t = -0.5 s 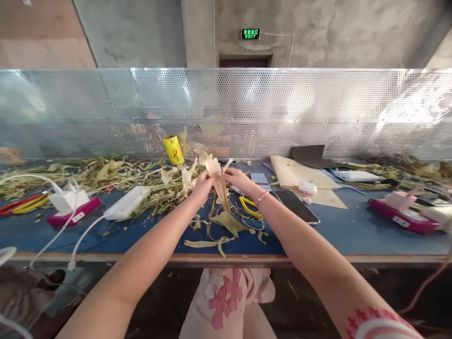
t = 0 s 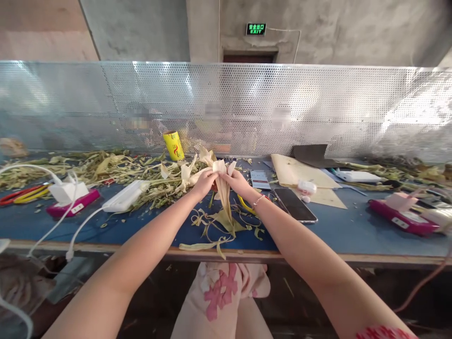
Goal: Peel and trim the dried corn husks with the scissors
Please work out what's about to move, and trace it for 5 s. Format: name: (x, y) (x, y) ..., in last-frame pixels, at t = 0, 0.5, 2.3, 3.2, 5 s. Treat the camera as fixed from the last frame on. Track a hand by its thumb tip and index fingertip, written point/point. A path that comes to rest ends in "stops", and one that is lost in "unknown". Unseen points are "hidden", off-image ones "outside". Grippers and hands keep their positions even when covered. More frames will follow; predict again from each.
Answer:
bunch of pale dried corn husks: (221, 177) (219, 178) (219, 176) (217, 178) (206, 170)
left hand: (221, 172)/(220, 177) (216, 170)/(215, 173) (215, 168)/(216, 174) (215, 171)/(215, 177) (207, 172)/(206, 171)

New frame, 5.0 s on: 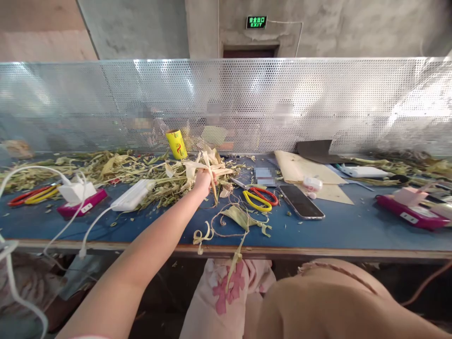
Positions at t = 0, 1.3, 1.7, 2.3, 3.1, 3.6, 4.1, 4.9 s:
bunch of pale dried corn husks: (210, 168) (210, 168) (211, 168) (219, 168) (222, 173) (220, 171) (220, 171) (227, 172)

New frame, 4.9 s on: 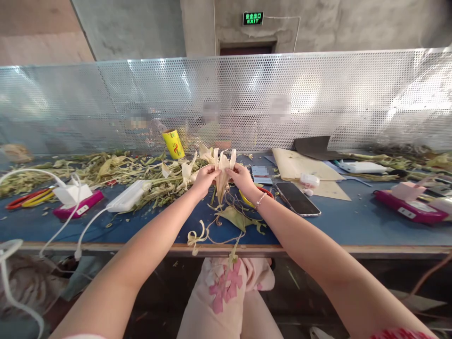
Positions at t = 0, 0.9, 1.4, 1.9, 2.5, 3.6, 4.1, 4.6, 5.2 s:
bunch of pale dried corn husks: (222, 171) (223, 174) (226, 171) (222, 170) (219, 172) (211, 169) (209, 166) (205, 164) (212, 162)
left hand: (222, 171)/(221, 171) (224, 171)/(221, 170) (223, 170)/(220, 171) (227, 171)/(223, 173) (221, 167)/(217, 171) (213, 168)/(212, 168) (207, 166)/(208, 165) (202, 165)/(201, 164) (221, 169)/(220, 169)
right hand: (225, 170)/(227, 172) (224, 171)/(226, 174) (227, 167)/(230, 173) (224, 170)/(227, 174) (226, 169)/(225, 173) (240, 169)/(238, 160) (261, 173)/(257, 168) (239, 178)/(234, 180) (232, 189)/(232, 192)

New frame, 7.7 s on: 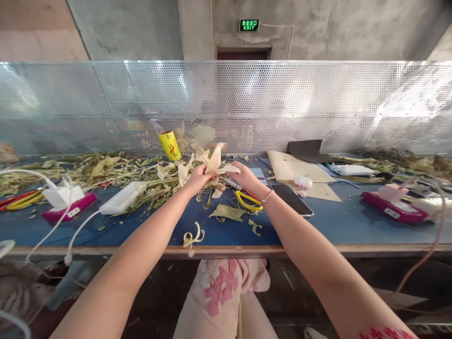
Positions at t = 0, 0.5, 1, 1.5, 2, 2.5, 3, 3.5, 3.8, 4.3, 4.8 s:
bunch of pale dried corn husks: (213, 163) (196, 164) (204, 162) (205, 163) (199, 165) (198, 165) (199, 162) (206, 161) (217, 166) (218, 170) (218, 170)
left hand: (216, 173)/(214, 171) (193, 165)/(192, 165) (207, 164)/(204, 163) (211, 167)/(208, 166) (195, 167)/(193, 169) (194, 165)/(191, 167) (197, 159)/(197, 163) (210, 163)/(211, 164) (223, 174)/(224, 170) (220, 171)/(218, 174) (220, 170)/(218, 173)

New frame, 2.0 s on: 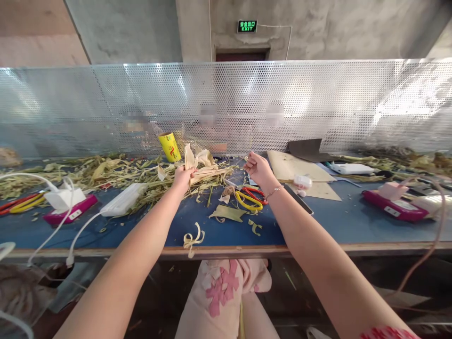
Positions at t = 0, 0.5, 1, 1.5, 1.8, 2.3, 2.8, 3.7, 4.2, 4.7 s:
bunch of pale dried corn husks: (198, 166) (197, 166) (198, 163) (206, 162) (216, 166) (218, 171) stops
left hand: (195, 168)/(192, 170) (194, 166)/(191, 168) (196, 160)/(197, 164) (209, 164)/(211, 165) (223, 175)/(224, 170) (219, 172)/(218, 174) (219, 171)/(217, 174) (218, 172)/(214, 170) (221, 173)/(218, 174) (218, 172)/(217, 175)
right hand: (250, 150)/(252, 156) (286, 140)/(282, 148) (234, 164)/(234, 167) (219, 172)/(219, 173) (218, 171)/(222, 175) (221, 170)/(225, 173) (222, 169)/(226, 172) (221, 171)/(225, 174) (222, 174)/(224, 179) (222, 176)/(227, 181)

